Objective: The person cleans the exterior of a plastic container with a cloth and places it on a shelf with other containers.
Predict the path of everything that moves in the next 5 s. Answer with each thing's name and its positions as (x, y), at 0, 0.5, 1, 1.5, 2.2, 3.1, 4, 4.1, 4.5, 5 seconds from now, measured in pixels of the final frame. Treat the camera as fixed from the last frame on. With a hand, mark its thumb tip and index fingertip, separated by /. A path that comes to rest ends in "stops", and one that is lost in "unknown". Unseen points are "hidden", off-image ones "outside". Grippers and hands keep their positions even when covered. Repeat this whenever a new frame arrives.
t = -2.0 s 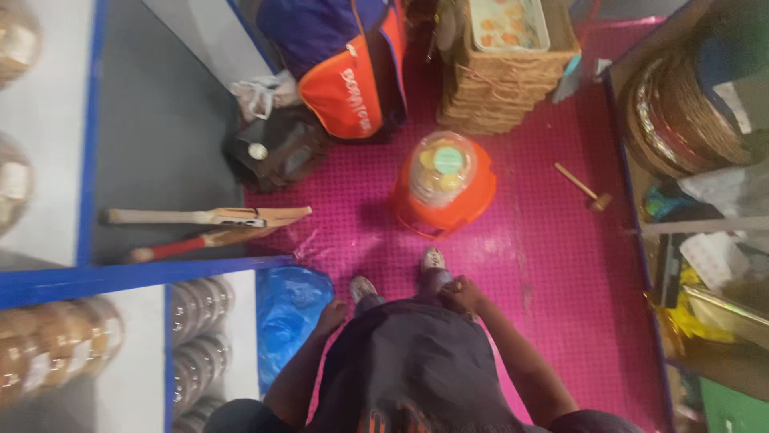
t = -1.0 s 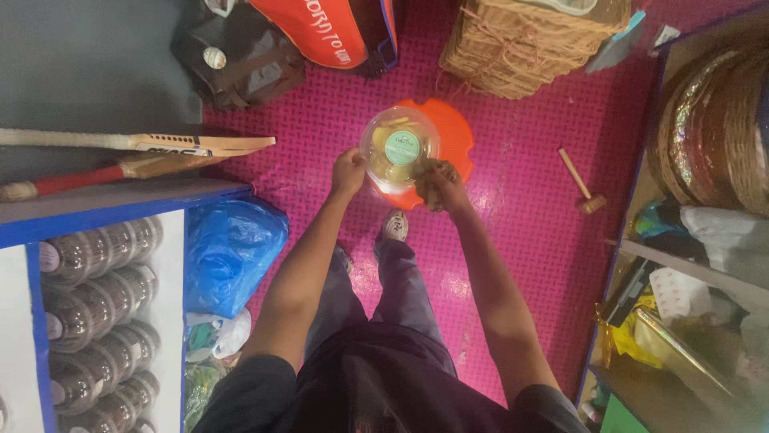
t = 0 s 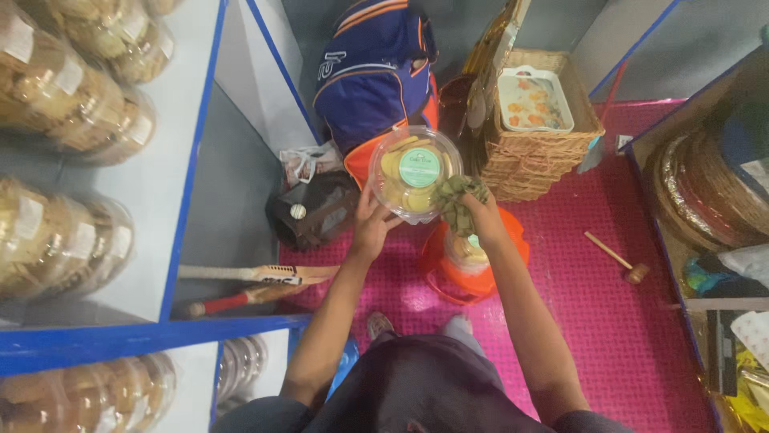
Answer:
olive green cloth: (457, 202) (439, 170) (456, 143) (436, 80) (352, 149) (396, 189) (469, 83) (477, 93) (458, 186) (463, 184)
round clear cookie container with green label: (416, 172) (384, 141) (398, 134) (414, 142) (417, 138) (380, 126) (386, 140) (384, 138) (385, 130) (413, 124)
left hand: (391, 201)/(370, 177) (365, 177)/(340, 152) (375, 171)/(349, 144) (387, 177)/(362, 146) (396, 173)/(374, 150) (357, 169)/(328, 141) (350, 179)/(329, 148) (349, 179)/(327, 147) (353, 172)/(327, 143) (384, 162)/(355, 134)
right hand: (455, 196)/(456, 190) (439, 166)/(452, 134) (448, 157)/(452, 132) (436, 101)/(438, 72) (356, 164)/(346, 132) (394, 210)/(393, 181) (468, 93)/(460, 60) (483, 101)/(468, 72) (458, 181)/(454, 179) (455, 154)/(462, 127)

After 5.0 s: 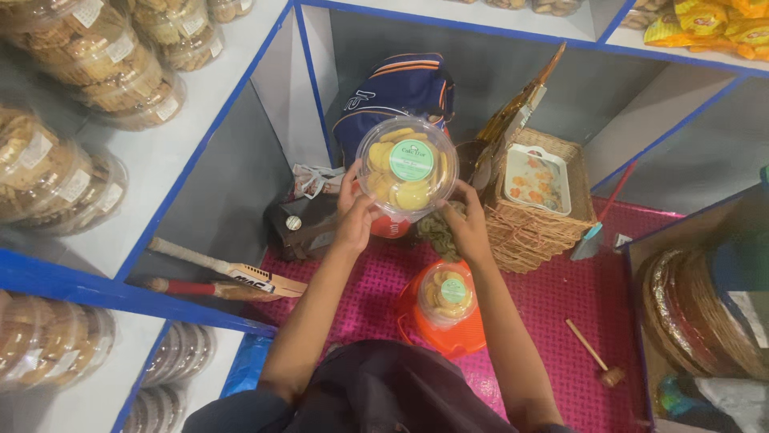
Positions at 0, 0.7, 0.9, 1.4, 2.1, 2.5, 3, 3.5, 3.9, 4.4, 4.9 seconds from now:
olive green cloth: (437, 231) (445, 194) (422, 173) (358, 111) (350, 20) outside outside outside outside (356, 82) (389, 251)
round clear cookie container with green label: (407, 166) (413, 135) (397, 117) (347, 63) outside outside outside outside outside outside outside
left hand: (373, 193)/(354, 162) (385, 161)/(365, 131) (367, 139)/(350, 112) (301, 64)/(294, 46) outside outside outside outside outside (353, 59)/(356, 53) (330, 212)/(332, 213)
right hand: (436, 202)/(449, 180) (442, 163)/(453, 143) (422, 141)/(432, 124) (360, 80)/(372, 67) outside outside outside outside outside (357, 64)/(354, 59) (382, 240)/(385, 246)

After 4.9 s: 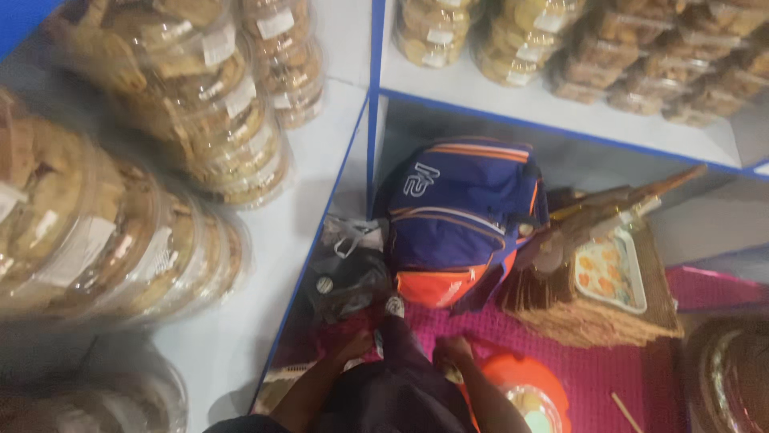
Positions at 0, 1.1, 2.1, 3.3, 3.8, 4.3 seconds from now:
olive green cloth: (447, 361) outside outside outside outside outside
round clear cookie container with green label: (529, 415) (529, 415) (529, 415) (523, 425) (523, 417) (565, 395)
left hand: (388, 335)/(391, 337) outside outside (497, 431)/(487, 416) (500, 423)/(490, 414) (535, 417)/(520, 394)
right hand: (439, 347)/(441, 352) outside outside outside outside outside

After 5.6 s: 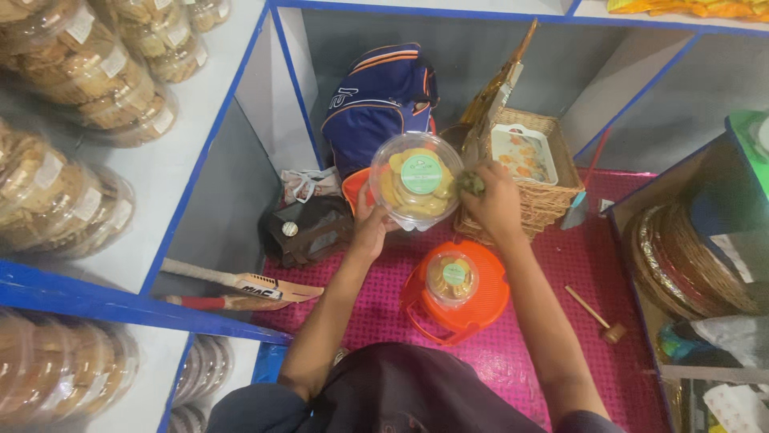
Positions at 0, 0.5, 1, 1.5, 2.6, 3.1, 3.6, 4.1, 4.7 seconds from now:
olive green cloth: (470, 184) (443, 139) (386, 150) (367, 201) (455, 165) (403, 225) (359, 213) (360, 121) (357, 11)
round clear cookie container with green label: (417, 178) (422, 187) (428, 195) (427, 178) (385, 168) (355, 170) (332, 157) (328, 69) outside
left hand: (390, 204)/(371, 180) (391, 211)/(374, 183) (399, 214)/(382, 179) (398, 212)/(385, 186) (354, 199)/(336, 172) (323, 200)/(306, 174) (300, 186)/(291, 164) (302, 93)/(288, 73) outside
right hand: (462, 193)/(468, 173) (437, 152)/(446, 131) (393, 163)/(388, 136) (373, 195)/(368, 180) (449, 167)/(453, 152) (405, 201)/(402, 204) (345, 190)/(364, 166) (344, 94)/(354, 89) outside

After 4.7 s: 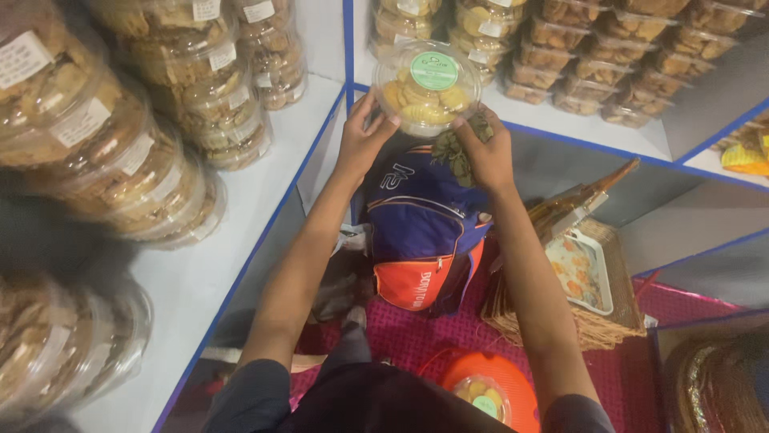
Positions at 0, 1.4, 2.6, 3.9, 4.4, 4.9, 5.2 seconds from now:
olive green cloth: (458, 152) (434, 4) (433, 45) (430, 31) (428, 110) (417, 278) (430, 368)
round clear cookie container with green label: (428, 84) outside outside outside outside hidden hidden
left hand: (402, 115)/(378, 85) outside (397, 13)/outside (401, 16)/outside (412, 102)/(408, 78) (415, 252)/(420, 253) (364, 344)/(365, 348)
right hand: (451, 118)/(464, 108) outside (437, 12)/(452, 4) outside (430, 84)/(435, 75) (412, 260)/(411, 257) (431, 356)/(431, 356)

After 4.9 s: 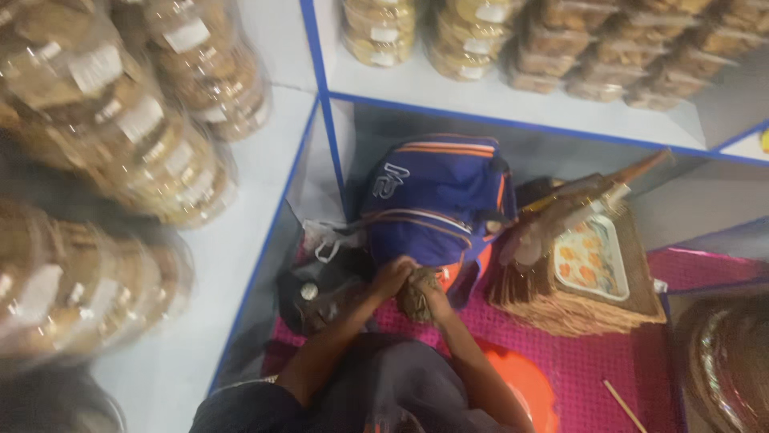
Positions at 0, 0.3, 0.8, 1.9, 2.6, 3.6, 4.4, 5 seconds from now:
olive green cloth: (416, 297) (438, 384) (442, 426) outside outside outside outside outside
round clear cookie container with green label: hidden (494, 411) (494, 411) (494, 411) (494, 411) (512, 425) outside (510, 418)
left hand: (412, 265)/(418, 264) (365, 371)/(366, 375) outside/(364, 432) outside outside outside/(476, 413) outside/(512, 428) outside/(447, 417)
right hand: (408, 280)/(407, 275) (438, 372)/(438, 371) (440, 416)/(438, 413) outside outside outside outside outside

